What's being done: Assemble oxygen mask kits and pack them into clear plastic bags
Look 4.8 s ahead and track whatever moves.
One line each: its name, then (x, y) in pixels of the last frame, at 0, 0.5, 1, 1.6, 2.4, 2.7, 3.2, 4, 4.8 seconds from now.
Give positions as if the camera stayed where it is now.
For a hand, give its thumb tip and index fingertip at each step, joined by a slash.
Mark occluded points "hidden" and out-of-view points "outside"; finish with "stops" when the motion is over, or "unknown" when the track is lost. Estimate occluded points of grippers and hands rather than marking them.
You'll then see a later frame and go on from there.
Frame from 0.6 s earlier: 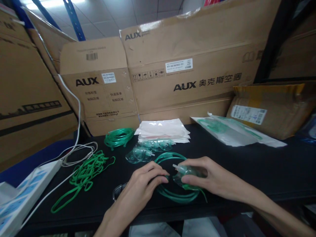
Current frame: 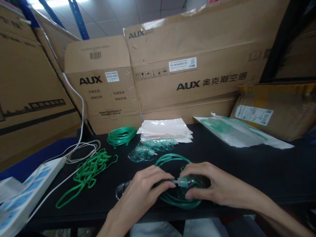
right hand: (183, 199)/(179, 186) (180, 185)/(182, 183) (178, 182)/(181, 186) (179, 185)/(181, 188) (180, 187)/(179, 187) (179, 184)/(179, 185) (179, 184)/(180, 186) (179, 186)/(179, 189) (179, 182)/(178, 184)

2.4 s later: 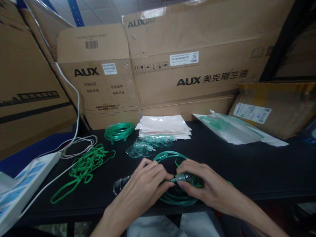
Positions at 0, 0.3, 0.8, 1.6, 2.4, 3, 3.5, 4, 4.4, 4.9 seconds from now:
left hand: (172, 184)/(171, 184) (171, 182)/(172, 179) (171, 180)/(170, 179) (174, 183)/(171, 183) (171, 178)/(172, 177) (166, 177)/(172, 182) (171, 179)/(173, 179) (171, 179)/(174, 176) (170, 178)/(172, 176) (162, 178)/(171, 185)

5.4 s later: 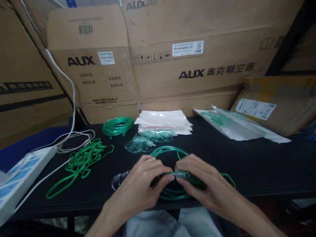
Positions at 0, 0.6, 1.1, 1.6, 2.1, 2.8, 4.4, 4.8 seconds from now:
coiled green oxygen tubing: (172, 173) (170, 175) (171, 173) (173, 170) (173, 171) (175, 172) (200, 165) (199, 173)
oxygen mask with green strap: (189, 177) (186, 181) (190, 174) (191, 171) (193, 172) (191, 173) (214, 145) (208, 143)
left hand: (171, 177)/(173, 177) (172, 183)/(165, 200) (175, 177)/(173, 185) (174, 172)/(173, 167) (172, 171)/(173, 176) (175, 175)/(175, 175) (197, 161)/(193, 131) (206, 150)/(196, 152)
right hand: (178, 180)/(176, 180) (177, 187)/(172, 182) (182, 178)/(177, 174) (180, 170)/(178, 169) (180, 173)/(178, 174) (179, 171)/(178, 174) (214, 158)/(200, 152) (206, 151)/(201, 142)

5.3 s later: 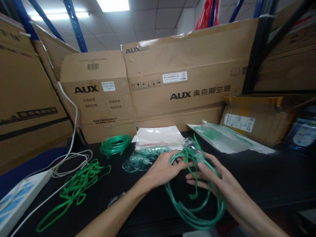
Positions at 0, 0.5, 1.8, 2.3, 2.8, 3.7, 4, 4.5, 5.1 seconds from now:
coiled green oxygen tubing: (195, 191) (197, 194) (200, 187) (191, 179) (196, 194) (194, 217) (194, 223) (195, 226) (195, 220)
oxygen mask with green strap: (194, 154) (193, 161) (196, 159) (192, 158) (208, 163) (194, 175) (189, 180) (188, 180) (190, 173)
clear plastic bag with white backing: (158, 136) (158, 136) (151, 136) (147, 135) (144, 148) (153, 148) (148, 151) (147, 153) (154, 151)
left hand: (187, 164)/(188, 166) (178, 157)/(182, 163) (165, 150)/(165, 147) (159, 148)/(162, 146) (152, 158)/(155, 154) (171, 162)/(177, 155) (167, 161)/(172, 155) (167, 161)/(174, 157) (173, 165)/(179, 158)
right hand: (199, 162)/(194, 156) (191, 157)/(186, 168) (194, 157)/(190, 171) (192, 161)/(189, 174) (233, 168)/(196, 180) (194, 178)/(187, 165) (188, 189)/(181, 169) (189, 184)/(191, 162) (189, 179)/(187, 164)

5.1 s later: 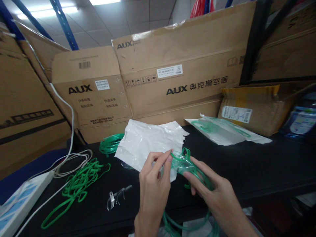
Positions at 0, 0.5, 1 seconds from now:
coiled green oxygen tubing: (190, 211) (197, 212) (206, 189)
oxygen mask with green strap: (186, 167) (190, 161) (200, 150)
clear plastic bag with white backing: (150, 147) (167, 134) (185, 129)
left hand: (168, 160)/(174, 153) (192, 180)/(202, 177) (199, 177)/(207, 180)
right hand: (183, 172)/(183, 158) (188, 169)/(188, 168) (205, 157)/(201, 153)

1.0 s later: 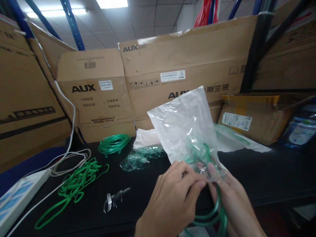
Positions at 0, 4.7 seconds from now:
coiled green oxygen tubing: (205, 194) (207, 140)
oxygen mask with green strap: (200, 155) (201, 127)
clear plastic bag with white backing: (187, 133) (208, 138)
left hand: (199, 181)/(207, 185) (269, 209)/(271, 195)
right hand: (205, 161)/(201, 158) (222, 159)/(221, 151)

